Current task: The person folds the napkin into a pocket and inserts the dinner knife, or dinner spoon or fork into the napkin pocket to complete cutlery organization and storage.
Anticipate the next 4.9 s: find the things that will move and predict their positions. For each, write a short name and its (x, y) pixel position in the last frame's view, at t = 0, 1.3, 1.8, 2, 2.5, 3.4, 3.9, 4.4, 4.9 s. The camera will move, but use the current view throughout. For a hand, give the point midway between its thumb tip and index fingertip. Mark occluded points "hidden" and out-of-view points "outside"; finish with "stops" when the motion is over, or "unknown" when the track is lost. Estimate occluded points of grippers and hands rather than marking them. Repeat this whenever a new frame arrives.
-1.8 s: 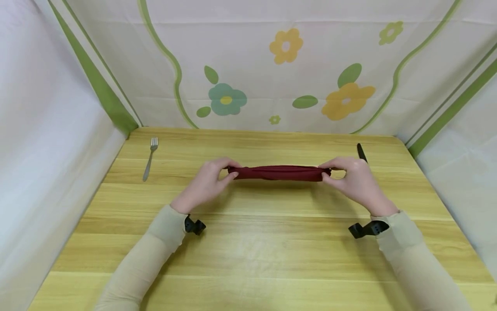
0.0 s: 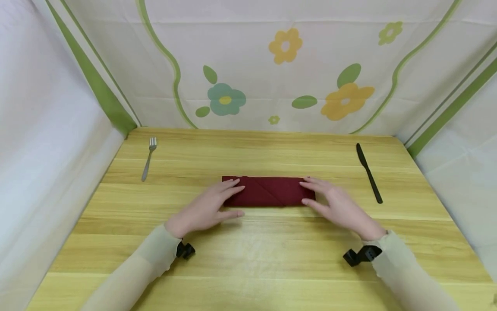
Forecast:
dark red cloth napkin: (269, 192) (273, 187) (277, 185) (278, 185) (277, 185) stops
left hand: (243, 199) (283, 248) (277, 233) (268, 230) (274, 241) (225, 181) (179, 156) (148, 153) (148, 156)
right hand: (303, 192) (277, 170) (282, 167) (288, 177) (285, 184) (273, 215) (265, 220) unknown

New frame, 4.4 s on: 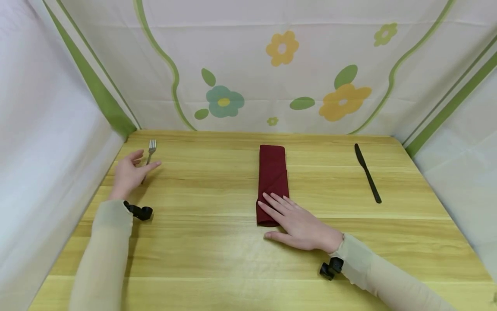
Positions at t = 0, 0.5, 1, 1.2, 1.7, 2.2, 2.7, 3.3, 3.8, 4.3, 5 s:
silver fork: (148, 160) (150, 159) (153, 160) (154, 160) (155, 158) (172, 156) (195, 156) (221, 162) (235, 166) (252, 173) (273, 177)
left hand: (148, 155) (148, 159) (152, 161) (152, 161) (154, 156) (171, 153) (194, 157) (220, 165) (235, 169) (254, 176) (273, 184)

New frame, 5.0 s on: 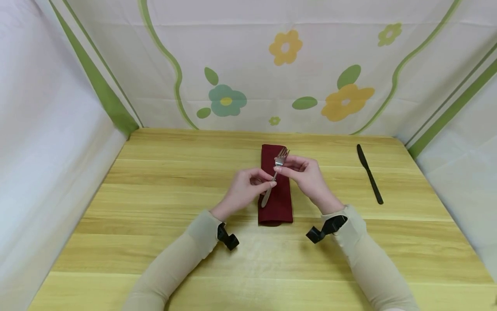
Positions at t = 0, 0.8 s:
silver fork: (275, 176) (308, 157)
left hand: (275, 184) (282, 203)
right hand: (277, 165) (311, 147)

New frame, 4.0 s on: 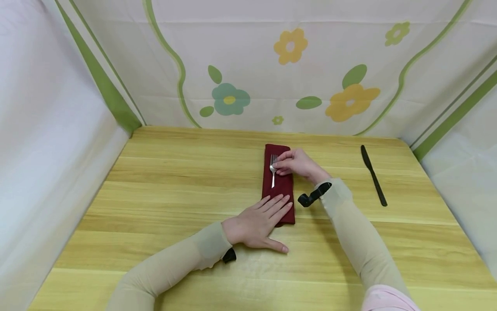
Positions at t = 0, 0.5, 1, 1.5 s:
right hand: (275, 165) (275, 171) (279, 159) (301, 133)

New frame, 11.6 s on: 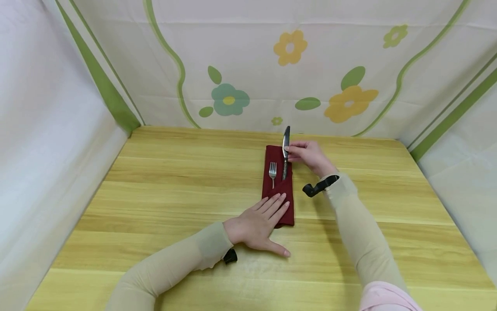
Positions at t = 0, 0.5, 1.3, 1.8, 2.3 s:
black dinner knife: (286, 161) (284, 170) (283, 175) (284, 175) (281, 179)
right hand: (287, 148) (286, 157) (286, 159) (287, 155) (286, 163)

